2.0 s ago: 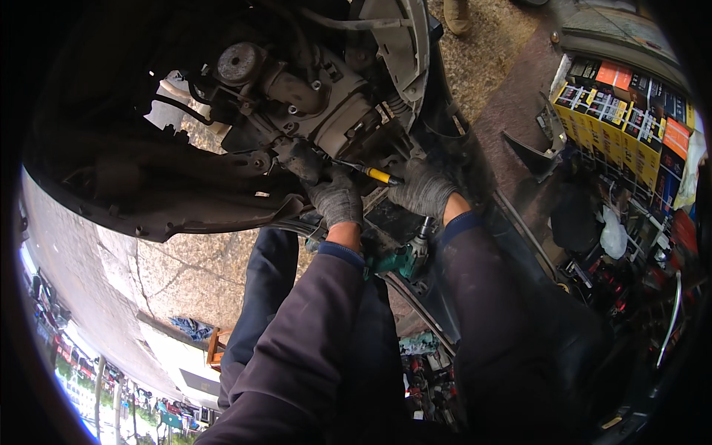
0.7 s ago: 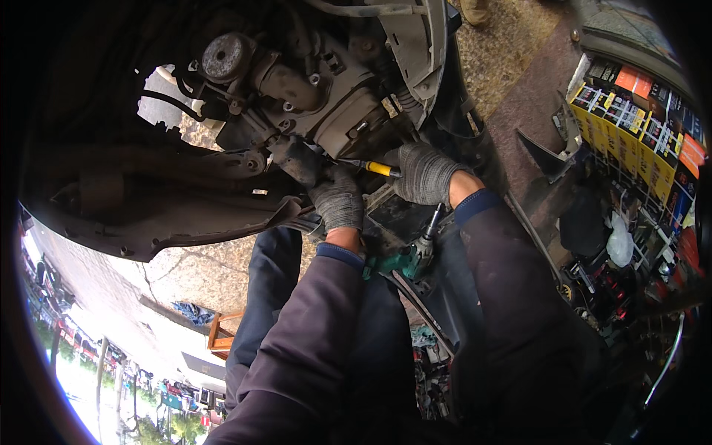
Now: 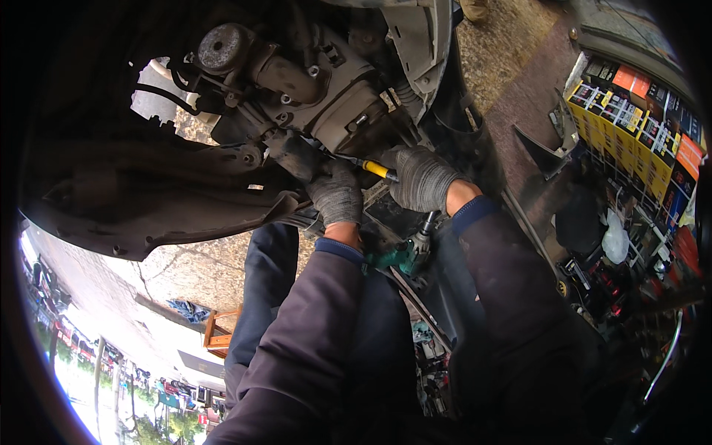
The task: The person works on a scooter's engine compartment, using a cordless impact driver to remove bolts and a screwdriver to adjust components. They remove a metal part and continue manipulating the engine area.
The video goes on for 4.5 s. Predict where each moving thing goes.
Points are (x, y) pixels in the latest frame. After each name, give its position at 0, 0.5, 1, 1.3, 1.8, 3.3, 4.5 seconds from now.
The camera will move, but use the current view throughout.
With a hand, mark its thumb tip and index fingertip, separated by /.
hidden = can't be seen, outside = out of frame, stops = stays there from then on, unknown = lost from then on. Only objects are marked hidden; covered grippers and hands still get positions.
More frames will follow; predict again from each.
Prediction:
left hand: (336, 169)/(328, 163) (336, 170)/(330, 168) (337, 171)/(329, 167) (335, 173)/(330, 169) (337, 170)/(334, 166) (307, 156)/(327, 158) (316, 157)/(335, 166)
right hand: (387, 187)/(383, 166) (381, 187)/(389, 169) (389, 188)/(387, 170) (388, 183)/(391, 174) (385, 185)/(383, 171) (392, 193)/(394, 179) (390, 196)/(399, 190)

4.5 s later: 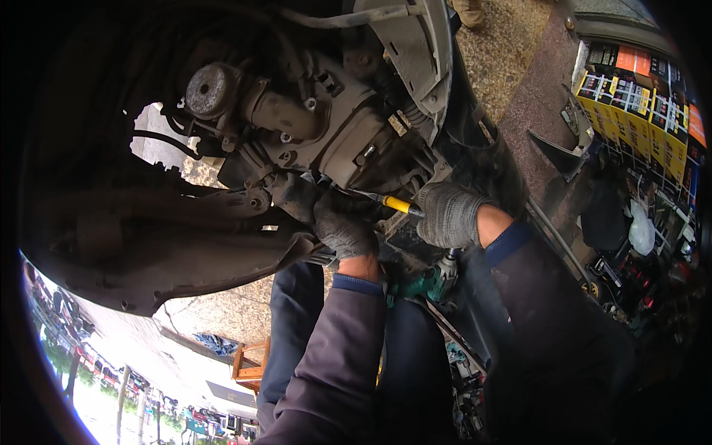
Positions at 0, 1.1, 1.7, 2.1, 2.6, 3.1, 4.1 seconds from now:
yellow-handled needle-nose pliers: (390, 201) (377, 203) (380, 200) (381, 198) (372, 202) (380, 203) (387, 206)
left hand: (329, 191)/(350, 199) (339, 204)/(344, 204) (346, 213)/(342, 205) (360, 212)/(351, 205) (344, 212)/(341, 207) (330, 202)/(338, 202) (335, 196)/(350, 194)
right hand: (411, 225)/(419, 217) (402, 229)/(407, 223) (400, 230)/(407, 213) (397, 220)/(412, 220) (400, 230)/(401, 222) (410, 229)/(414, 227) (407, 235)/(411, 223)

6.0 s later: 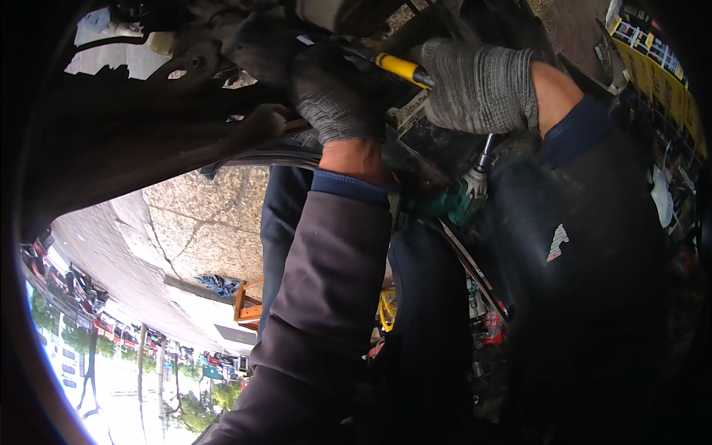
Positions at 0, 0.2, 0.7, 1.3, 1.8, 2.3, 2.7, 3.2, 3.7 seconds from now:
yellow-handled needle-nose pliers: (388, 62) (396, 71) (429, 124) (448, 155) (443, 156) (461, 153) stops
left hand: (364, 59)/(346, 54) (370, 69)/(346, 64) (344, 74)/(338, 68) (327, 90)/(323, 67) (326, 103)/(316, 66) (299, 106)/(285, 58) (295, 108)/(296, 57) (284, 98)/(293, 38) unknown
right hand: (441, 126)/(423, 103) (444, 140)/(423, 111) (418, 157)/(418, 141) (430, 175)/(454, 159) (427, 180)/(452, 161) (382, 106)/(400, 84) (326, 68)/(336, 48) (353, 92)/(384, 69) (425, 206)/(430, 203)

